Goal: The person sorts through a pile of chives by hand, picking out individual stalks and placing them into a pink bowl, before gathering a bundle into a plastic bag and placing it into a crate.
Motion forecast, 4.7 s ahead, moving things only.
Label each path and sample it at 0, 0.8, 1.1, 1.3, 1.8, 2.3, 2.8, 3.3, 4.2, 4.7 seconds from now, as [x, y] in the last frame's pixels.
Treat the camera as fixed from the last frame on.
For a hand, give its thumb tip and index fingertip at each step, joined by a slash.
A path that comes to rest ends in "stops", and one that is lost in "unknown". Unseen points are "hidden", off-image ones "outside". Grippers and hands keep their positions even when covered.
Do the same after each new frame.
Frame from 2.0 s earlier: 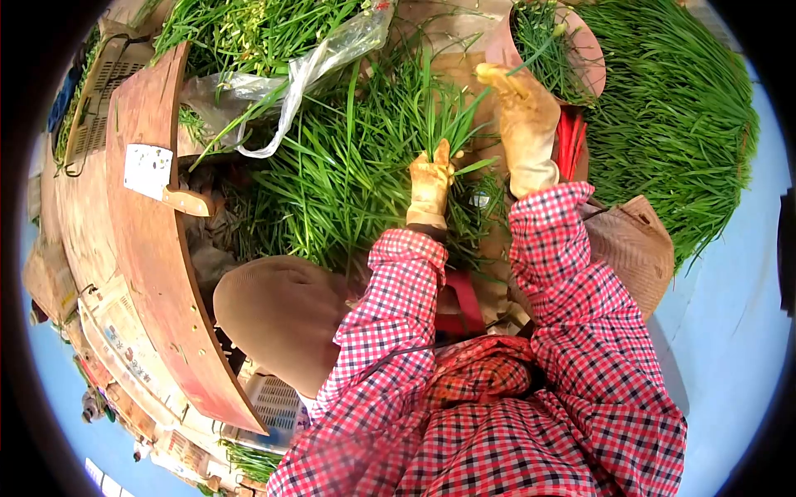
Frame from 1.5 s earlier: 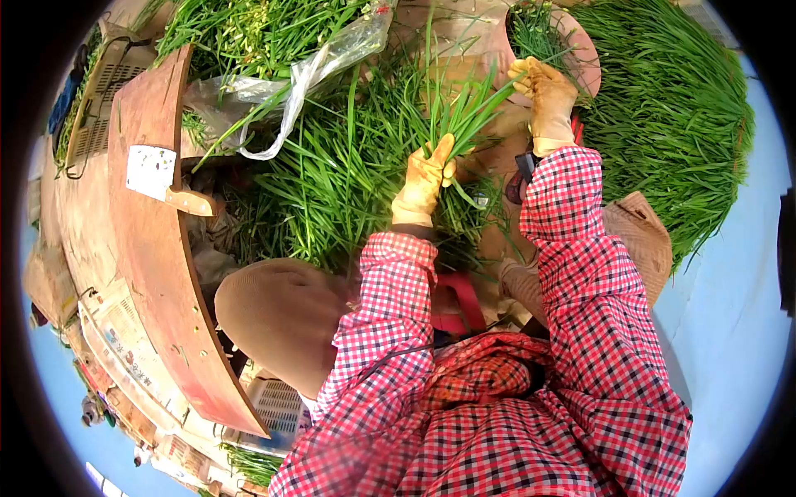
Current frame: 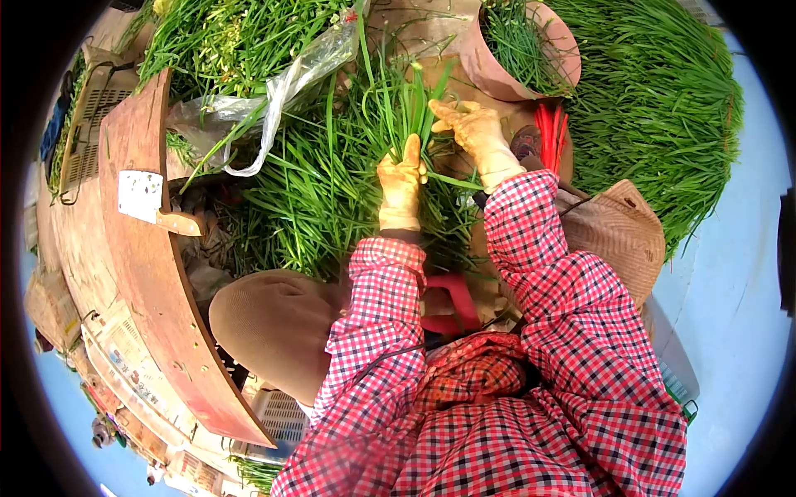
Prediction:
bunch of green chives: [405, 114] [418, 121] [412, 121] [402, 124] [424, 120] [436, 113] [414, 110] [420, 122] [424, 123] [433, 123]
chive stalk with flower bud: hidden hidden [426, 84] [430, 70] [518, 10] hidden hidden hidden hidden hidden
left hand: [416, 139]/[416, 153] [439, 147]/[447, 147] [431, 138]/[433, 145] [425, 140]/[427, 148] [436, 143]/[439, 151] [442, 157]/[443, 152] [421, 138]/[429, 165] [424, 143]/[424, 154] [427, 161]/[423, 167] [423, 165]/[429, 174]
right hand: [435, 105]/[435, 105] [462, 91]/[472, 78] [441, 107]/[451, 82] [451, 94]/[465, 68] [534, 17]/[543, 10] [438, 46]/[432, 46] [486, 45]/[471, 42] [480, 71]/[474, 67] [436, 51]/[435, 48] [433, 56]/[422, 62]

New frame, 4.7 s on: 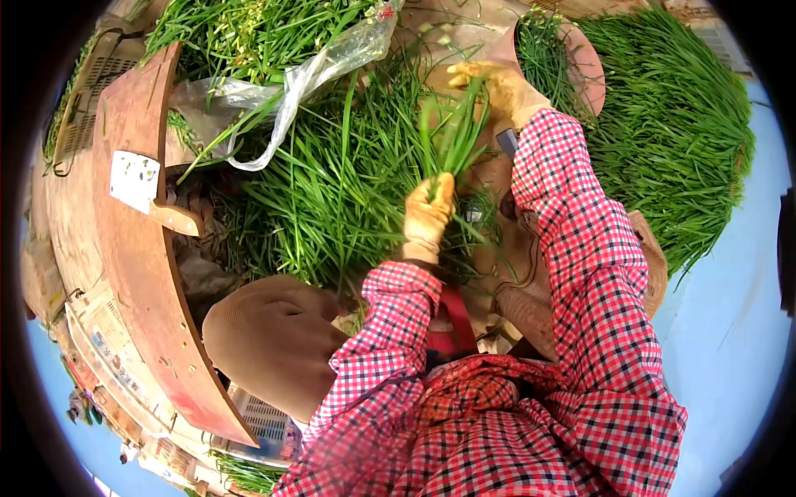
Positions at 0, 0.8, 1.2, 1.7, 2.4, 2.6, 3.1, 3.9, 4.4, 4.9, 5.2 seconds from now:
bunch of green chives: [458, 139] [490, 140] [494, 143] [494, 125] [497, 133] [493, 143] [493, 145] [500, 125] [502, 137] [513, 127] [509, 132]
left hand: [443, 182]/[447, 191] [470, 173]/[469, 166] [468, 173]/[481, 173] [452, 162]/[459, 157] [451, 161]/[460, 167] [429, 162]/[440, 167] [424, 146]/[428, 139] [493, 171]/[487, 165] [459, 167]/[466, 171] [400, 158]/[381, 154] [474, 162]/[460, 130]
right hand: [467, 69]/[454, 73] [522, 73]/[495, 67] [525, 68]/[501, 65] [532, 66]/[502, 62] [543, 70]/[516, 68] [545, 75]/[521, 72] [547, 76]/[517, 72] [548, 86]/[521, 75] [568, 85]/[542, 76] [585, 82]/[554, 71] [583, 83]/[550, 72]

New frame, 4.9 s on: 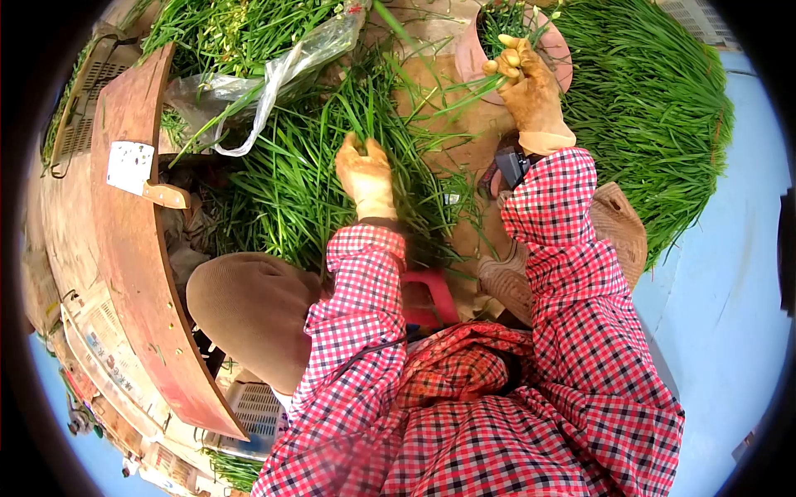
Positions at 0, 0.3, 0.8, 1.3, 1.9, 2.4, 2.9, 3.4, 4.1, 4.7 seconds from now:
bunch of green chives: [470, 94] [465, 98] [466, 106] [464, 106] [476, 97] [487, 95] [509, 89] [510, 95] [500, 105] hidden
left hand: [370, 139]/[353, 137] [438, 133]/[424, 107] [442, 129]/[447, 118] [440, 123]/[443, 125] [431, 121]/[447, 132] [453, 145]/[459, 152] [455, 154]/[461, 161] [455, 139]/[466, 145] [479, 137]/[480, 143] [391, 133]/[402, 134]
right hand: [534, 46]/[503, 40] [530, 46]/[499, 40] [529, 49]/[500, 44] [517, 50]/[490, 51] [542, 44]/[514, 38] [541, 43]/[513, 37] [570, 31]/[550, 23] [581, 23]/[552, 16] [550, 40]/[524, 34] [607, 29]/[584, 21]

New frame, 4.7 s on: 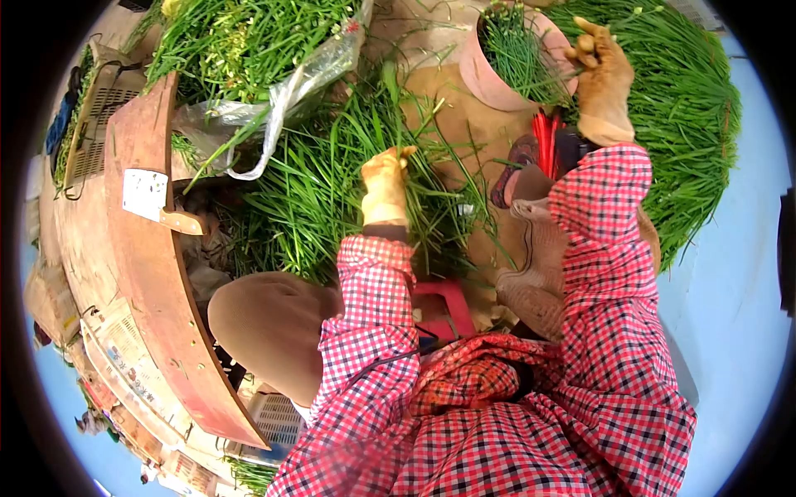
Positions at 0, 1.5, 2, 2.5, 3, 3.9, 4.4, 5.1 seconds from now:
bunch of green chives: hidden hidden [410, 75] [400, 72] [374, 70] [261, 101] [322, 117] [368, 99]
left hand: [398, 148]/[410, 149] [364, 152]/[356, 144] [356, 131]/[349, 126] [404, 105]/[370, 93] [396, 109]/[405, 77] [289, 117]/[295, 92] [356, 116]/[375, 109] [358, 124]/[417, 99]
right hand: [603, 27]/[579, 20] [371, 108]/[379, 92] [406, 107]/[402, 99] [394, 108]/[395, 91] [423, 131]/[412, 87] [730, 239]/[706, 181] [494, 171]/[494, 108] [327, 73]/[327, 29]

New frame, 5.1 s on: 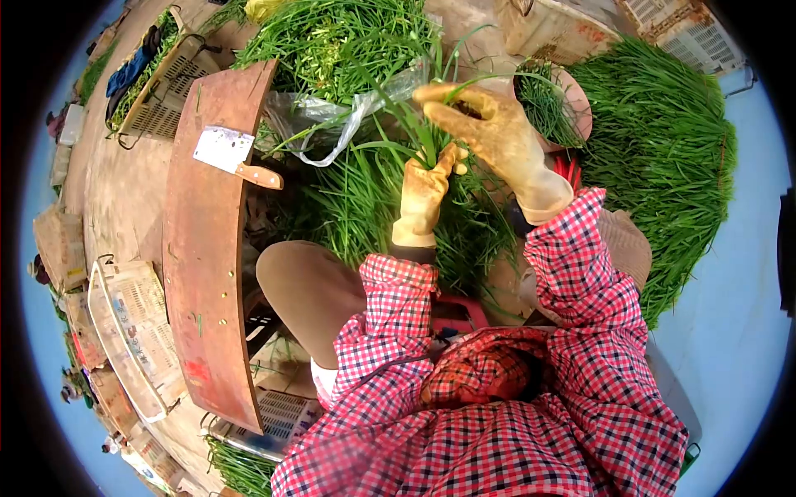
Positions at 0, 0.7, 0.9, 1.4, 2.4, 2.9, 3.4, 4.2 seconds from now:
bunch of green chives: [423, 139] [440, 133] [443, 134] [449, 141] [452, 153] [431, 141] [437, 142] [469, 164]
few budding chive stalks: [463, 87] [529, 69] [528, 70] [527, 76] [526, 87] [551, 89] [593, 68] hidden
left hand: [414, 155]/[453, 142] [446, 157]/[458, 159] [447, 153]/[459, 167] [459, 162]/[468, 170] [471, 174]/[470, 174] [447, 166]/[447, 162] [445, 177]/[442, 160] [474, 185]/[459, 179]
right hand: [434, 116]/[429, 95] [519, 66]/[502, 75] [522, 72]/[496, 76] [532, 90]/[508, 86] [539, 76]/[527, 77] [551, 93]/[538, 90] [590, 78]/[586, 77] [461, 124]/[466, 121]

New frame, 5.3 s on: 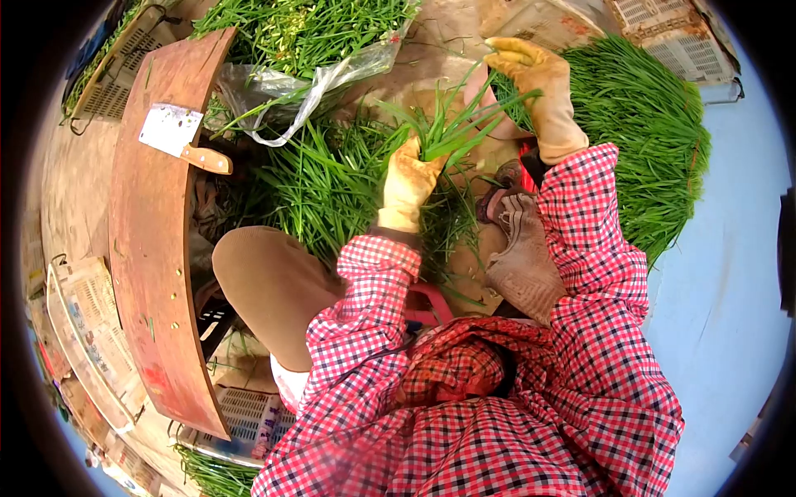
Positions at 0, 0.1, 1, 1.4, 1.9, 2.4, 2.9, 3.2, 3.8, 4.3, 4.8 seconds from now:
bunch of green chives: [435, 137] [432, 130] [423, 127] [416, 122] [429, 129] [429, 129] [434, 137] [435, 137] [438, 134] [433, 134] [426, 128]
left hand: [440, 149]/[442, 143] [448, 149]/[448, 141] [439, 145]/[443, 147] [433, 135]/[433, 145] [428, 151]/[439, 139] [439, 150]/[446, 140] [443, 158]/[447, 155] [446, 157]/[451, 154] [445, 154]/[451, 158] [450, 149]/[456, 154] [439, 143]/[447, 143]
right hand: [493, 60]/[490, 46] [505, 54]/[503, 41] [531, 64]/[533, 54] [537, 93]/[543, 81] [522, 93]/[502, 86] [487, 109]/[470, 107] [502, 107]/[491, 114] [540, 91]/[527, 90] [503, 90]/[498, 73] [471, 122]/[464, 110] [490, 116]/[477, 105]

